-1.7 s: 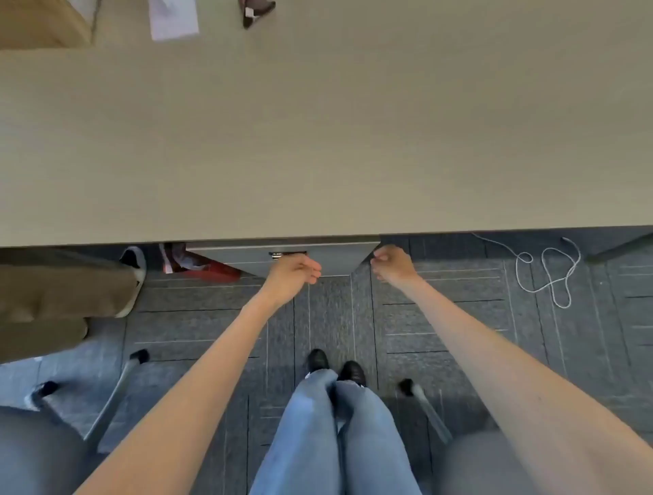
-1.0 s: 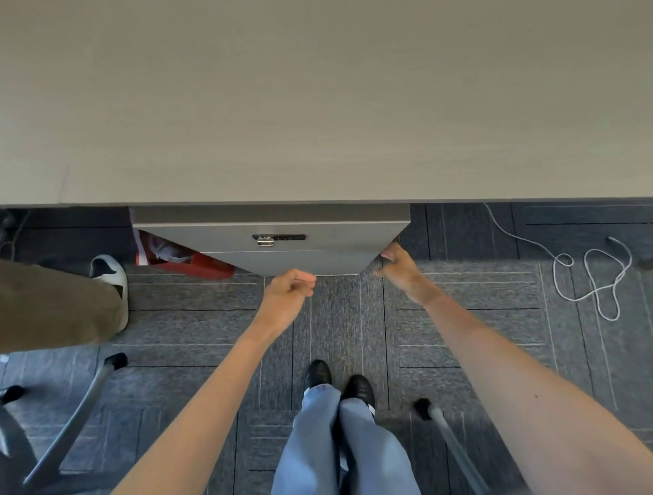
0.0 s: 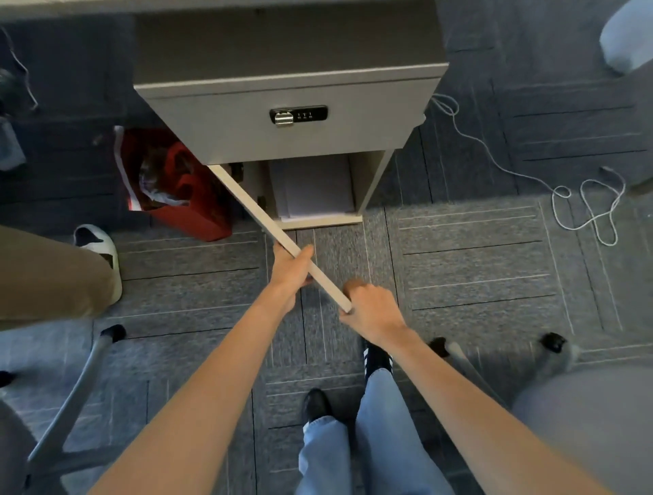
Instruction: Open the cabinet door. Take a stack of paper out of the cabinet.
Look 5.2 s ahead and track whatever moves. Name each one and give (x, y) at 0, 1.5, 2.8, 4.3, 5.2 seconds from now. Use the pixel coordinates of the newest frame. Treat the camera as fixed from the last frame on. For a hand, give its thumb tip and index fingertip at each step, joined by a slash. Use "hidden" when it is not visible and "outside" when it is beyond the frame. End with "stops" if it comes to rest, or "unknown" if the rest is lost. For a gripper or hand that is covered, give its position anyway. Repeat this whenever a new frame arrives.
light grey cabinet door: (281, 240) (217, 243) stops
stack of white paper: (311, 188) (311, 188) (311, 185) (307, 200) (332, 245)
left hand: (312, 246)/(293, 242) (295, 252)/(302, 243) (294, 201)/(276, 207) (289, 232)/(283, 223) (282, 277)/(275, 272)
right hand: (341, 308)/(345, 297) (355, 261)/(343, 261) (336, 206)/(339, 196) (327, 215)/(328, 209) (359, 276)/(364, 271)

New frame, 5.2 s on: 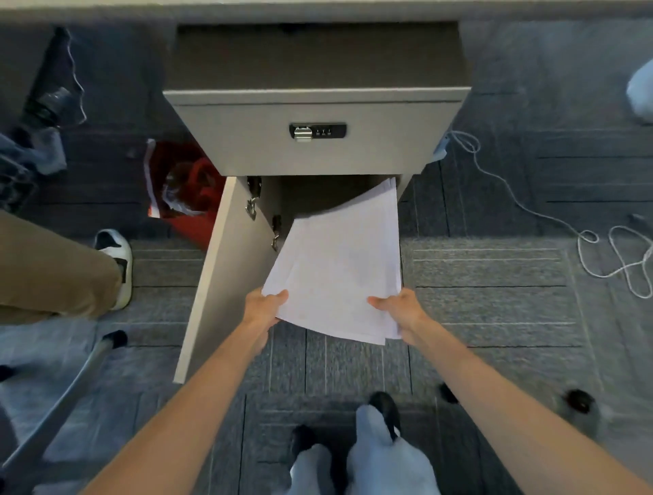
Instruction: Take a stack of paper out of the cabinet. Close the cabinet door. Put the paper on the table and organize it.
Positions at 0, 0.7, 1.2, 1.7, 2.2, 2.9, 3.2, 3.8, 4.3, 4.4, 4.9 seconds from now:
light grey cabinet door: (229, 274) (241, 271) (293, 243) (314, 206) (319, 214) (319, 214) (319, 214) (319, 214) hidden hidden hidden
stack of white paper: (342, 265) (425, 277) (528, 280) (567, 238) (537, 239) outside outside hidden outside outside outside
left hand: (287, 296)/(281, 290) (234, 306)/(213, 299) (328, 266)/(323, 247) (377, 208)/(342, 186) (399, 214)/(372, 194) (482, 323)/(466, 306) (577, 391)/(509, 299) outside outside outside outside
right hand: (369, 302)/(375, 297) (442, 342)/(452, 338) (534, 343)/(540, 345) (574, 300)/(576, 307) (549, 302)/(547, 305) outside outside unknown

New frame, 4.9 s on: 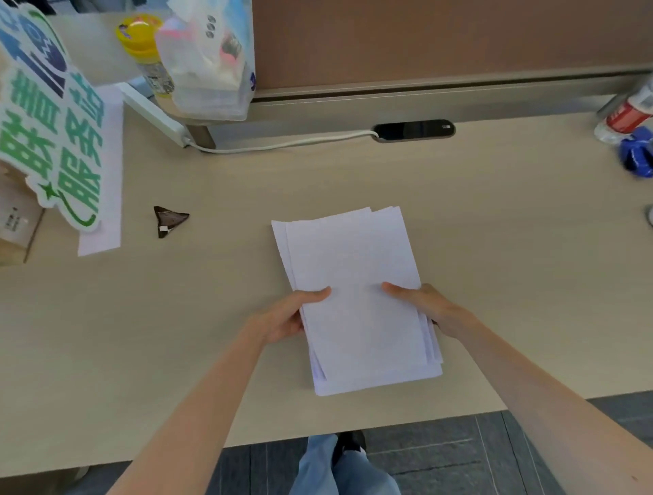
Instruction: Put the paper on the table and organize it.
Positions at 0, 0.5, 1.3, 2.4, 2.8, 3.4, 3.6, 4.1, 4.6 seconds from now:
stack of white paper: (357, 298) (362, 190) (362, 221) (373, 239) (338, 219) (288, 227) (285, 223) stops
left hand: (333, 294)/(337, 291) (329, 227)/(331, 218) (328, 231)/(325, 202) (332, 259)/(330, 238) (305, 234)/(306, 229) (241, 218)/(248, 227) (230, 211)/(241, 226) (237, 221)/(225, 225) (231, 261)/(234, 251)
right hand: (383, 285)/(384, 293) (397, 231)/(399, 227) (397, 226)/(395, 194) (398, 257)/(399, 239) (379, 245)/(374, 239) (328, 233)/(327, 233) (322, 229)/(332, 237) (326, 227)/(343, 223) (345, 266)/(341, 257)

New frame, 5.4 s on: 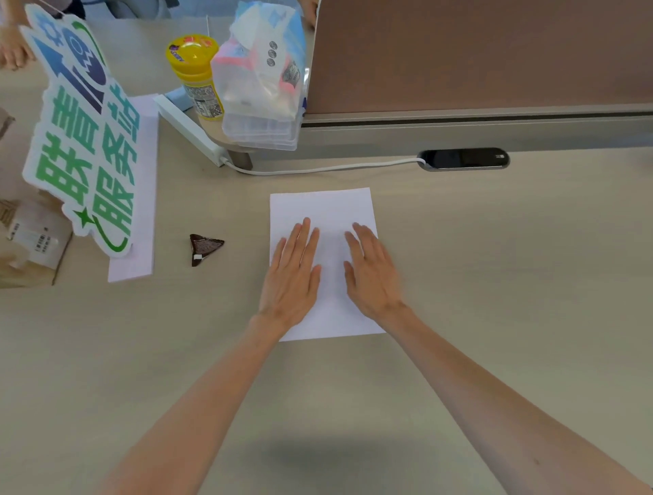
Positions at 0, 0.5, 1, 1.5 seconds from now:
left hand: (313, 264)/(311, 231) (313, 273)/(306, 243) (312, 226)/(308, 214) (314, 223)/(307, 197)
right hand: (351, 263)/(353, 237) (339, 267)/(339, 239) (346, 228)/(344, 217) (337, 217)/(338, 194)

